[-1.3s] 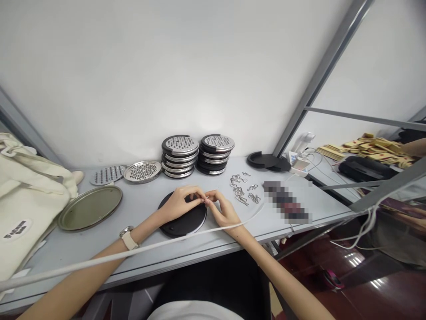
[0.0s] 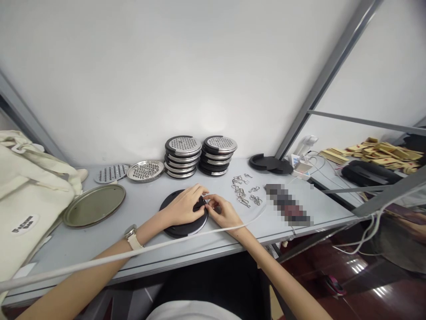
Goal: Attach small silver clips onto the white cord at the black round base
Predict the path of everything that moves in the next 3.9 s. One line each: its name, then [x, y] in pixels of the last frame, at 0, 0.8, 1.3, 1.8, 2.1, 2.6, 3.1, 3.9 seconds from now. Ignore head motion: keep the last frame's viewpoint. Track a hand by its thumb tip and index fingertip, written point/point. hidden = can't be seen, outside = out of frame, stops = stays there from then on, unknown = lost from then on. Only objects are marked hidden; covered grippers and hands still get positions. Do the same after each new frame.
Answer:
left hand: [203, 206]/[210, 197] [203, 206]/[211, 198] [204, 206]/[210, 199] [202, 206]/[202, 203] [202, 206]/[202, 204] [205, 205]/[206, 202] [205, 206]/[207, 203] [206, 207]/[206, 205]

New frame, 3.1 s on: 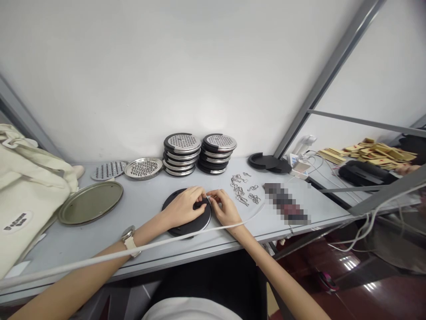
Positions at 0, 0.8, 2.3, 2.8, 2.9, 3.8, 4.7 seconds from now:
right hand: [211, 198]/[207, 196] [210, 207]/[206, 200] [212, 198]/[208, 198] [211, 200]/[210, 202] [211, 201]/[208, 201] [210, 206]/[207, 201] [211, 205]/[206, 200]

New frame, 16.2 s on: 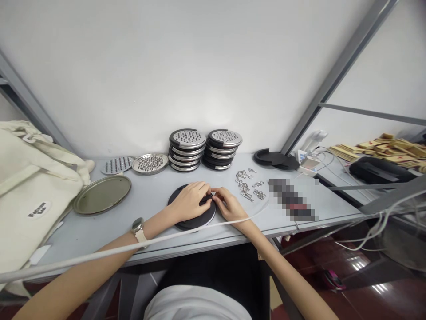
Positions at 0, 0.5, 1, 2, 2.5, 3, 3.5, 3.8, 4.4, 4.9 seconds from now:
left hand: [209, 200]/[209, 197] [210, 200]/[208, 198] [209, 200]/[208, 198] [211, 199]/[213, 188] [210, 199]/[213, 189] [210, 199]/[209, 198] stops

